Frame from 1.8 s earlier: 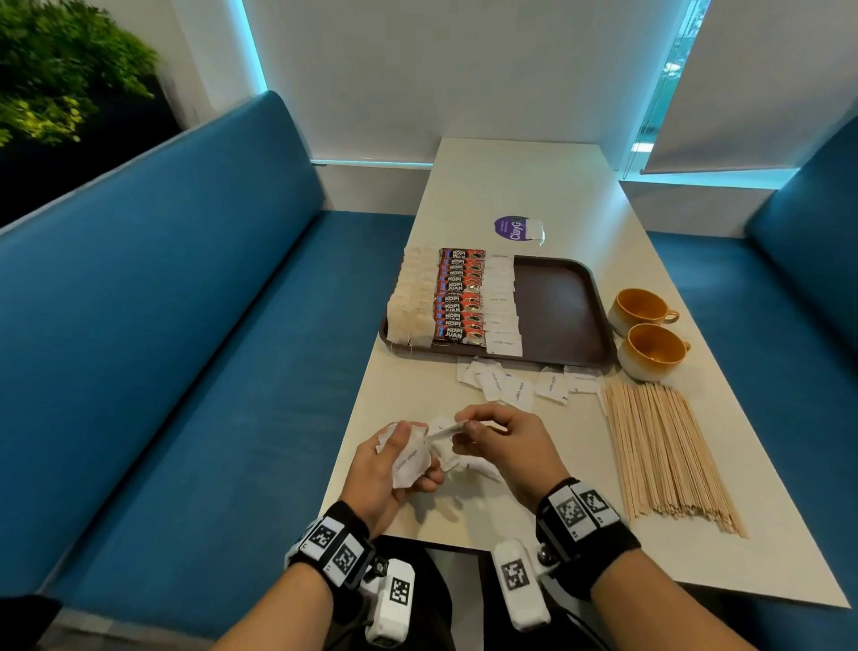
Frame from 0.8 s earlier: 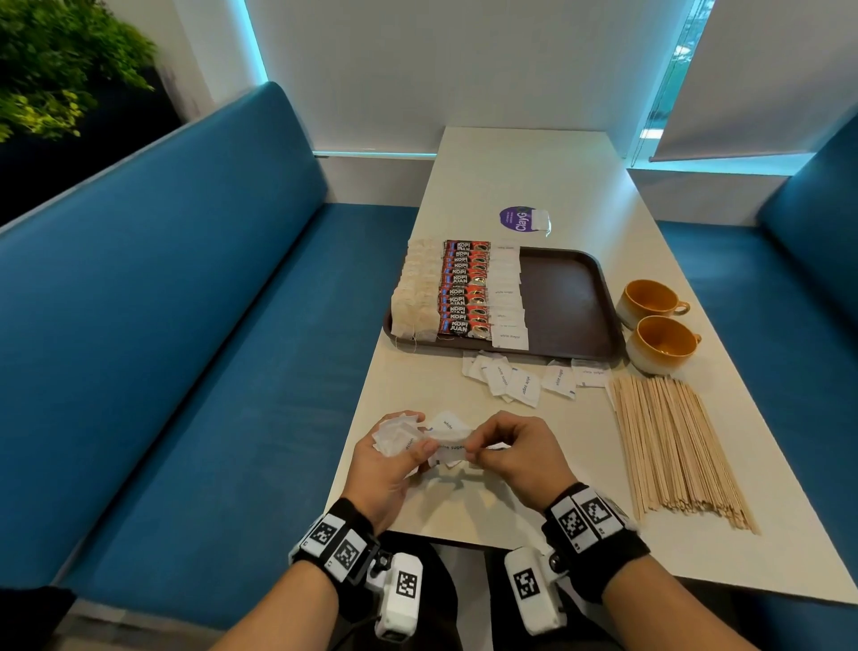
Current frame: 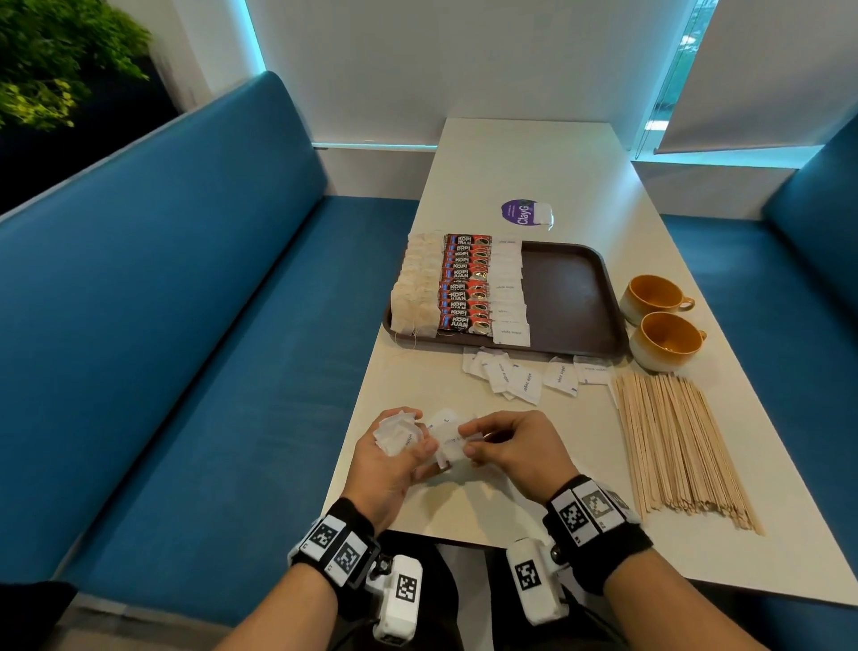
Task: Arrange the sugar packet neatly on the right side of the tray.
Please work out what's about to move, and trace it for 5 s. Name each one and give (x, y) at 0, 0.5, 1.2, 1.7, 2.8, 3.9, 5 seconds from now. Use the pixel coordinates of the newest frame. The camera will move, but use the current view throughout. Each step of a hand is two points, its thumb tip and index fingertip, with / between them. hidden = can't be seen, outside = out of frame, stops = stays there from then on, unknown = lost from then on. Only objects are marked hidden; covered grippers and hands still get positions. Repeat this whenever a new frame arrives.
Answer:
white sugar packet: (453, 447) (512, 325) (503, 327) stops
white sugar packet: hidden hidden hidden hidden (453, 435) (449, 440) (484, 380)
left hand: (438, 441)/(420, 415) (426, 446)/(423, 415) (426, 446)/(422, 414) (418, 460)/(423, 414) (430, 428)/(431, 417) (443, 458)/(428, 423) (431, 440)/(423, 419)
right hand: (467, 451)/(463, 436) (524, 326)/(526, 318) (513, 330)/(511, 324) (517, 323)/(513, 317) (473, 439)/(466, 433) (466, 451)/(464, 427) (495, 391)/(496, 374)

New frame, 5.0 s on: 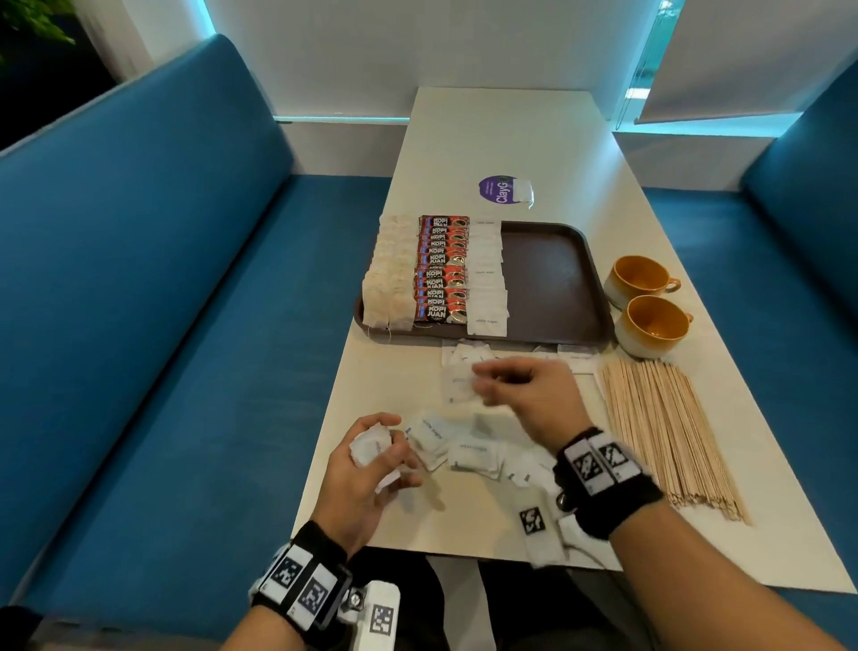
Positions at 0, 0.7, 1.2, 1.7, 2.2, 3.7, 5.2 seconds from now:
bunch of white sugar packets: (374, 450) hidden hidden hidden (392, 450) (382, 451) (387, 440)
white sugar packet: (464, 378) hidden hidden (514, 219) stops
white sugar packet: hidden hidden hidden hidden (434, 444) (423, 451) (535, 231)

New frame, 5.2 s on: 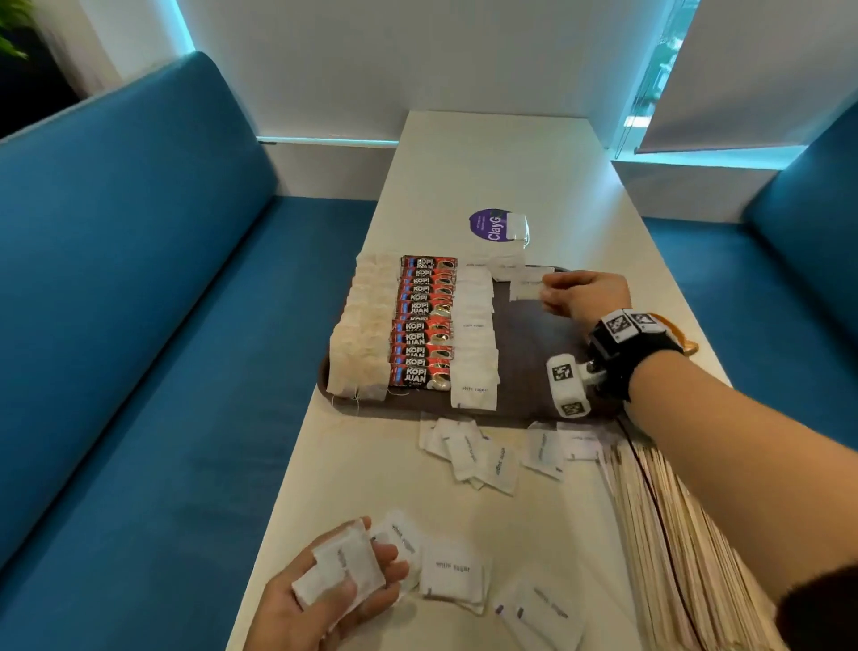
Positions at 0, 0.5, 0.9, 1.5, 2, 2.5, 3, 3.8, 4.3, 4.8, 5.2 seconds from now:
bunch of white sugar packets: (341, 565) (340, 571) (340, 576) (340, 583) (343, 594) (336, 585) (325, 582) (333, 577) (329, 578) stops
white sugar packet: (530, 283) (508, 273) (507, 276) (507, 276) (507, 276) (507, 276) (507, 276) (507, 276) (507, 276) hidden hidden
white sugar packet: hidden hidden hidden (390, 556) (401, 586) (408, 574) (390, 592) (499, 366) (509, 288) stops
right hand: (541, 297)/(545, 285) (515, 282)/(516, 273) (533, 279)/(525, 271) (389, 552)/(398, 519) (420, 599)/(406, 593) (435, 586)/(443, 524) (411, 610)/(407, 601) (515, 379)/(514, 365) (522, 297)/(520, 288) (509, 279)/(508, 272) (388, 526)/(394, 493)

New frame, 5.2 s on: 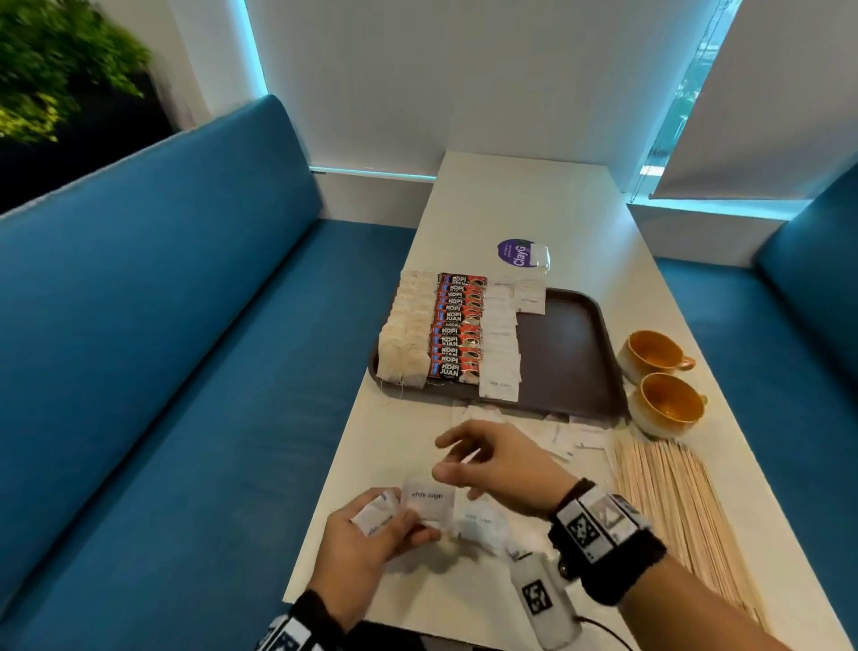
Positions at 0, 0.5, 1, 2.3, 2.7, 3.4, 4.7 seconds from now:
bunch of white sugar packets: (377, 514) (384, 528) (382, 519) (422, 521) (419, 512) (422, 545) (484, 495)
white sugar packet: (428, 501) (435, 513) (437, 517) (531, 308) stops
white sugar packet: hidden hidden hidden hidden hidden (438, 535) (500, 492)
left hand: (415, 515)/(412, 500) (420, 518)/(414, 509) (418, 518)/(411, 512) (433, 542)/(391, 520) (427, 533)/(401, 507) (421, 504)/(432, 515) (471, 506)/(489, 490)
right hand: (434, 471)/(437, 450) (452, 517)/(453, 507) (453, 542)/(449, 511) (536, 310)/(538, 306) (525, 322)/(525, 319) (440, 569)/(442, 529) (523, 508)/(518, 487)

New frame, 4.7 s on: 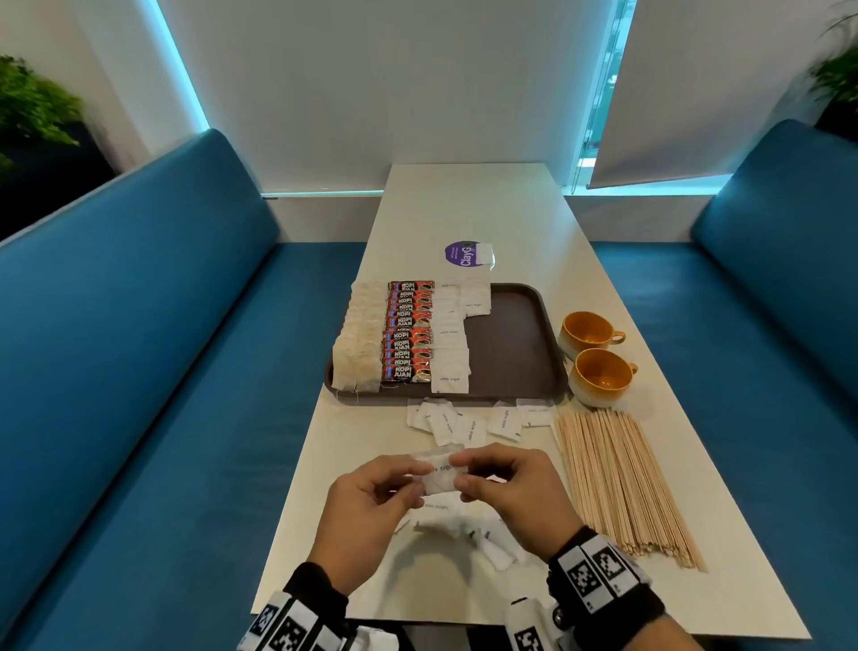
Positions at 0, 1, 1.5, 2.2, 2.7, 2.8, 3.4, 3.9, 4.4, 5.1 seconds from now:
bunch of white sugar packets: (426, 478) (366, 477) (393, 479) (439, 520) (403, 518) (418, 515) (438, 519) (417, 495) (390, 474) (431, 422)
white sugar packet: (442, 474) (478, 307) stops
white sugar packet: (510, 533) (510, 533) (510, 533) (486, 529) (466, 464) (432, 492) hidden hidden hidden hidden
white sugar packet: (491, 545) (491, 545) (491, 545) (491, 545) (491, 545) (490, 544) (489, 538) (462, 480) (484, 429) hidden
left hand: (417, 491)/(428, 473) (387, 500)/(363, 489) (406, 503)/(406, 479) (450, 544)/(434, 507) (418, 477)/(438, 484) (429, 464)/(462, 481) (451, 531)/(445, 492) (446, 518)/(440, 487) (401, 474)/(414, 452) (443, 437)/(424, 422)
right hand: (463, 485)/(455, 466) (483, 312)/(484, 305) (474, 414)/(473, 406) (495, 533)/(505, 526) (475, 469)/(473, 467) (437, 486)/(434, 483) (486, 549)/(493, 529) (464, 490)/(472, 493) (471, 434)/(460, 425) (463, 449)/(474, 434)

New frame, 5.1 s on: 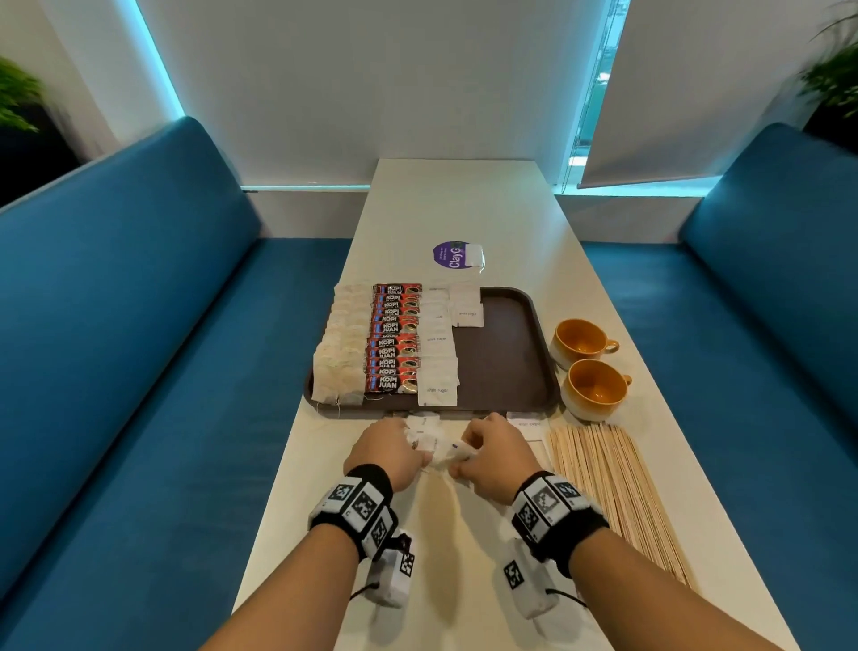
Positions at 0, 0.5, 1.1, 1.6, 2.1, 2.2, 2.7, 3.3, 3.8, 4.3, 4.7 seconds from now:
bunch of white sugar packets: (417, 438) (429, 453) (387, 431) (411, 474) (395, 479) (407, 487) (397, 466) (411, 485) (388, 520) (368, 554) (382, 561)
pile of white sugar packets: (430, 435) (430, 440) (428, 444) (437, 491) (444, 529) (444, 529) (444, 529) (444, 529) (428, 532) (386, 532) hidden
white sugar packet: hidden (496, 438) (478, 484) (481, 484) (481, 484) (475, 487) (480, 494) (477, 487) (474, 497) (445, 482) (419, 485)
white sugar packet: (528, 427) (528, 427) (528, 427) (500, 444) hidden hidden hidden hidden hidden hidden hidden
left hand: (430, 454)/(410, 437) (446, 465)/(418, 450) (390, 436)/(396, 405) (407, 484)/(429, 465) (410, 482)/(397, 463) (426, 501)/(412, 472) (409, 475)/(398, 474) (415, 503)/(420, 463) (392, 525)/(393, 503) (383, 542)/(396, 490) (398, 521)/(405, 487)
right hand: (450, 468)/(462, 452) (517, 447)/(517, 434) (481, 483)/(468, 463) (515, 477)/(497, 433) (503, 466)/(480, 452) (479, 499)/(464, 458) (477, 511)/(481, 486) (479, 502)/(454, 486) (469, 524)/(463, 506) (405, 509)/(408, 495) (418, 529)/(396, 472)

